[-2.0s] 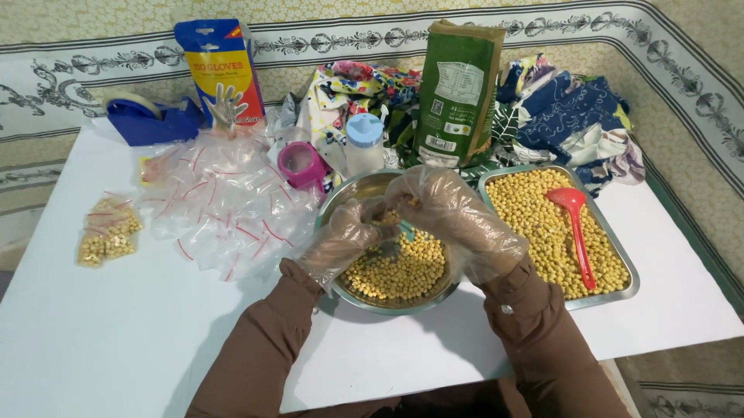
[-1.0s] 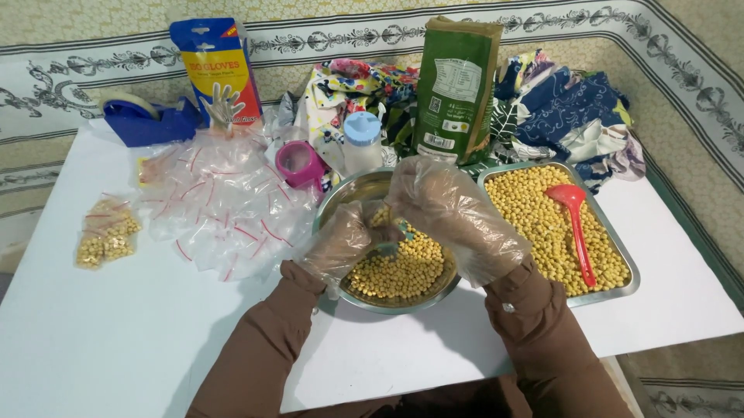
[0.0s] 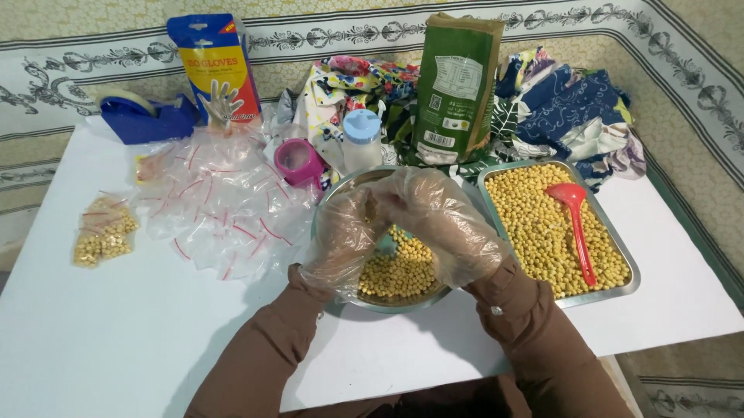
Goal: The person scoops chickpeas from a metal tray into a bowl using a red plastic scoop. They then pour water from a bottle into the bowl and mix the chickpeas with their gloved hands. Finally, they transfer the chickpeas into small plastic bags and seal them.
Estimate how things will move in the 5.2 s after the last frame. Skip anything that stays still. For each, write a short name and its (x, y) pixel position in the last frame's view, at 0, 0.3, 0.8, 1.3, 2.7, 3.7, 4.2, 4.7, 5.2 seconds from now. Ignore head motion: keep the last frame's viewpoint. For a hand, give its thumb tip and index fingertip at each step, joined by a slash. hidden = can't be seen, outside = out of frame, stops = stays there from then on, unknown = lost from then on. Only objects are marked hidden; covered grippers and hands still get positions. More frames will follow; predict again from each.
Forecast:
left hand: (375, 198)/(388, 188) (389, 183)/(378, 190) (384, 196)/(378, 183) (374, 200)/(383, 184) (388, 219)/(384, 198) (402, 224)/(393, 181) (384, 225)/(389, 180) (370, 211)/(390, 180) (405, 222)/(394, 176)
right hand: (372, 202)/(367, 216) (391, 200)/(389, 194) (385, 276)/(376, 268) (410, 239)/(405, 236) (392, 197)/(372, 186) (409, 253)/(411, 227) (410, 209)/(404, 209) (378, 222)/(369, 216) (382, 206)/(375, 203)

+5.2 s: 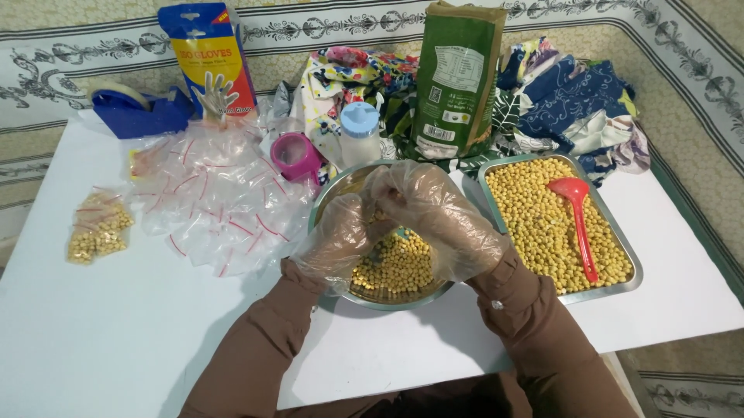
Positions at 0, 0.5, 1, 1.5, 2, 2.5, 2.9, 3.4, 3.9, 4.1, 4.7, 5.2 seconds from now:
left hand: (403, 216)/(393, 169) (394, 220)/(381, 167) (404, 212)/(409, 194) (395, 200)/(387, 189) (389, 208)/(387, 202) (388, 205)/(390, 201) (393, 202)/(389, 198) (389, 208)/(386, 206) (383, 206)/(386, 201) stops
right hand: (380, 199)/(372, 196) (391, 201)/(391, 202) (390, 191)/(387, 190) (384, 216)/(376, 192) (395, 217)/(381, 195) (401, 207)/(385, 191) (400, 206)/(383, 189) (396, 207)/(380, 189) (393, 208)/(379, 193) (388, 209)/(376, 193) (401, 206)/(383, 186) (380, 209)/(378, 190)

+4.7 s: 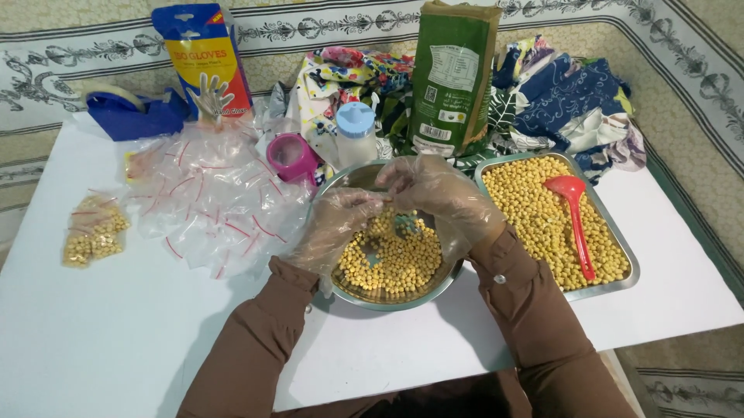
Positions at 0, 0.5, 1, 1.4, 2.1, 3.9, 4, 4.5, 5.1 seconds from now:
small clear zip bag: (381, 211) (380, 212) (379, 215) (372, 210) (266, 247) (96, 268) (92, 269) (72, 275) (72, 275)
small clear zip bag: hidden hidden hidden hidden hidden hidden hidden (176, 245) (133, 269)
left hand: (385, 202)/(384, 196) (384, 202)/(383, 198) (381, 197)/(385, 194) (376, 190)/(373, 190) (225, 256)/(226, 260) (53, 300)/(18, 272) (79, 280)/(47, 257) (170, 266)/(159, 267) (151, 272)/(116, 250)
right hand: (397, 205)/(379, 185) (376, 208)/(374, 189) (391, 201)/(382, 196) (380, 192)/(372, 187) (240, 256)/(239, 253) (86, 292)/(75, 250) (119, 277)/(89, 240) (191, 246)/(188, 236) (141, 263)/(139, 258)

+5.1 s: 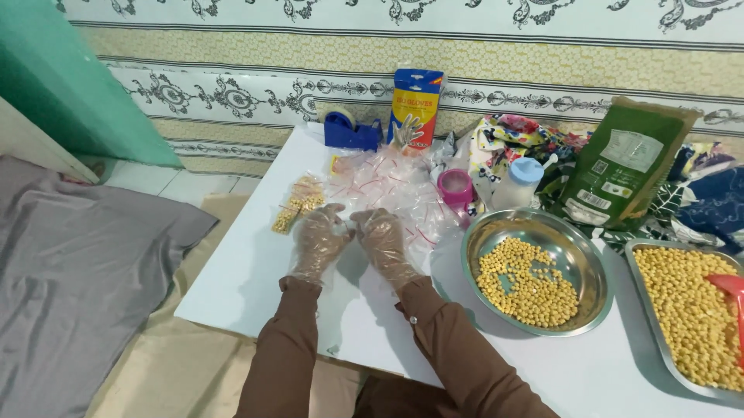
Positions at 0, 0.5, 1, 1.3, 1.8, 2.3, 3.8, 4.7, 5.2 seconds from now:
small clear zip bag: (348, 224) (441, 219) (553, 234) (557, 237) (541, 234) (538, 242) (533, 234) (531, 242) (536, 249)
left hand: (357, 231)/(342, 208) (452, 221)/(437, 191) (550, 228)/(552, 214) (561, 248)/(551, 237) (550, 260)/(546, 232) (542, 270)/(546, 228) (555, 228)/(537, 212) (555, 247)/(549, 223) (547, 263)/(545, 236)
right hand: (355, 221)/(353, 218) (441, 210)/(440, 200) (550, 223)/(554, 218) (557, 229)/(558, 216) (555, 236)/(548, 218) (552, 243)/(537, 228) (545, 286)/(530, 282) (571, 252)/(562, 249) (569, 245)/(556, 236)

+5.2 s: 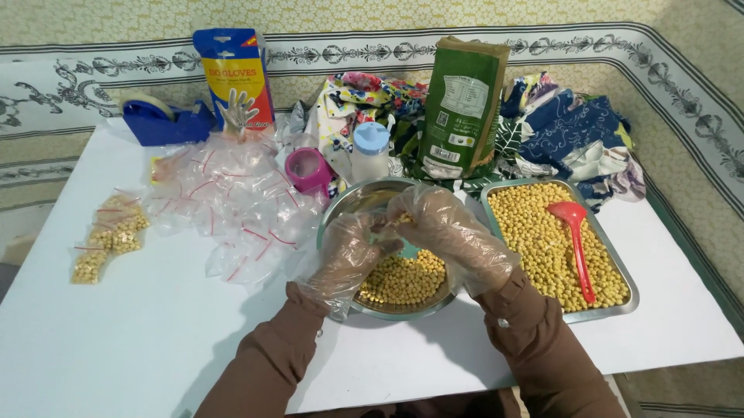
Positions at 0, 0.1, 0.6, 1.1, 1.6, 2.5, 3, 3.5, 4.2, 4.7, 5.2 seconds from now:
small clear zip bag: (378, 233) (378, 234) (378, 235) (366, 219) (361, 219) (381, 234) (379, 235) (366, 219) (363, 221) (381, 228) (381, 229)
left hand: (390, 248)/(386, 216) (390, 252)/(387, 220) (409, 233)/(400, 219) (391, 212)/(376, 194) (398, 214)/(374, 191) (413, 223)/(402, 223) (404, 228)/(402, 226) (391, 212)/(386, 193) (399, 219)/(388, 202) (406, 229)/(392, 228) (411, 230)/(403, 219)
right hand: (402, 226)/(390, 217) (400, 228)/(390, 218) (398, 218)/(385, 215) (397, 233)/(390, 230) (387, 258)/(383, 252) (408, 223)/(389, 215) (395, 220)/(381, 213) (412, 222)/(399, 220) (397, 258)/(390, 257) (409, 212)/(393, 207) (406, 215)/(386, 208)

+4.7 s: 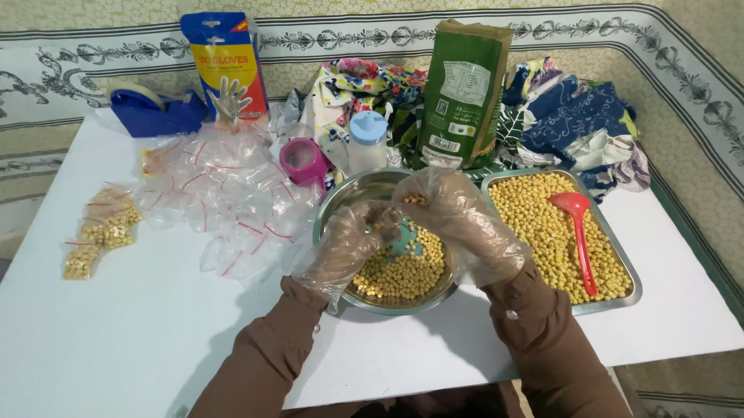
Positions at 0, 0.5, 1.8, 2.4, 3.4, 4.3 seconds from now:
left hand: (403, 224)/(389, 223) (409, 225)/(400, 213) (403, 233)/(399, 215) (398, 213)/(397, 211) (399, 220)/(394, 220) (396, 208)/(393, 208)
right hand: (406, 206)/(390, 201) (403, 209)/(383, 202) (405, 197)/(393, 198) (407, 192)/(392, 191) (389, 222)/(378, 199) (389, 216)/(382, 196)

